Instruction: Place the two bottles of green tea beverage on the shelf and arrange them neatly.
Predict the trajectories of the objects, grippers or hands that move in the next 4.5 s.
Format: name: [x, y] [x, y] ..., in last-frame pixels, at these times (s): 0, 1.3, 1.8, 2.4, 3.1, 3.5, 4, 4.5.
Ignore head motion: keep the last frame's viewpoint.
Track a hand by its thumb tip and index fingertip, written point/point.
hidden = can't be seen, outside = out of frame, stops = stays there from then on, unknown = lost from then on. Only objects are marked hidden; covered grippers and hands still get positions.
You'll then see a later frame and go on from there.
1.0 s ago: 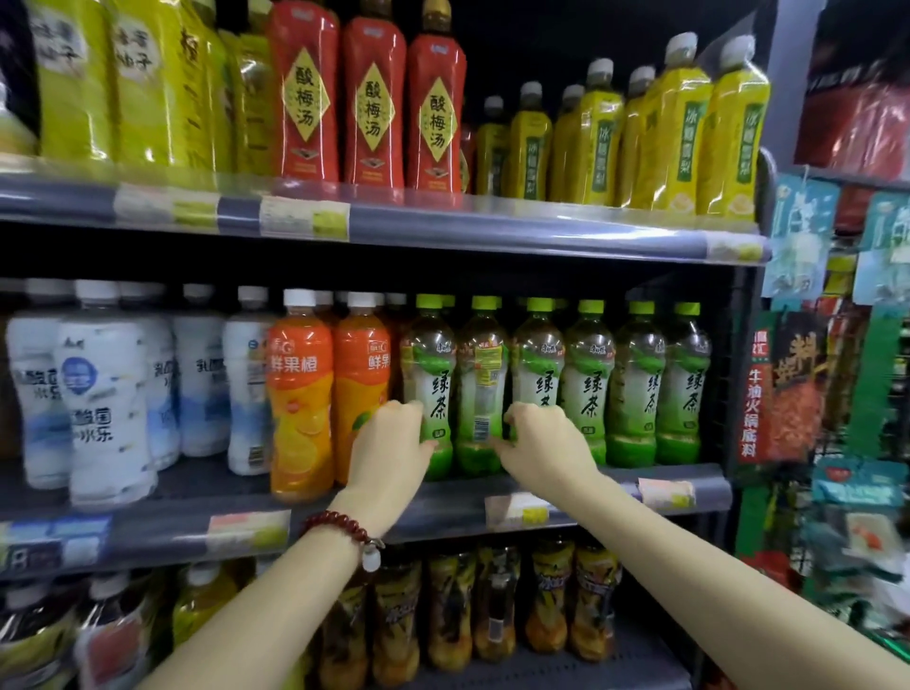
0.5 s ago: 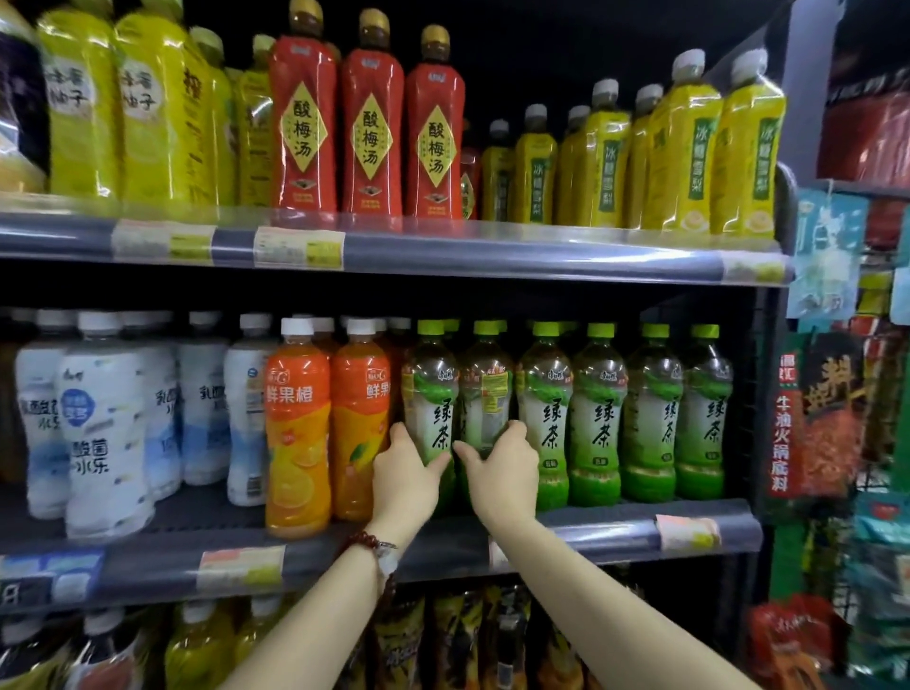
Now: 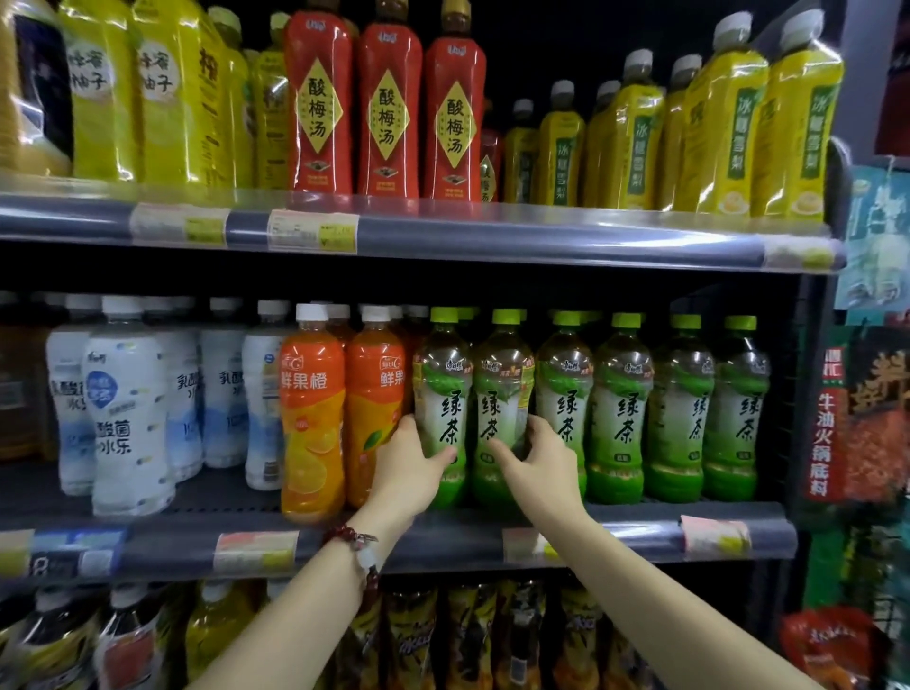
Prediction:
green tea bottle: [680, 408] [680, 408] [680, 408] [680, 405] [664, 406] [659, 407] [658, 408] [674, 407]
left hand: [452, 441]/[427, 418] [450, 437]/[431, 449] [540, 446]/[533, 461] [716, 448]/[674, 429] [695, 442]/[656, 426] [688, 443]/[636, 413] [676, 455]/[635, 416] [693, 447]/[673, 449]
right hand: [489, 434]/[519, 410] [500, 447]/[521, 425] [621, 473]/[611, 453] [750, 456]/[754, 426] [723, 440]/[758, 419] [725, 440]/[745, 426] [750, 449]/[762, 423] [761, 454]/[764, 444]

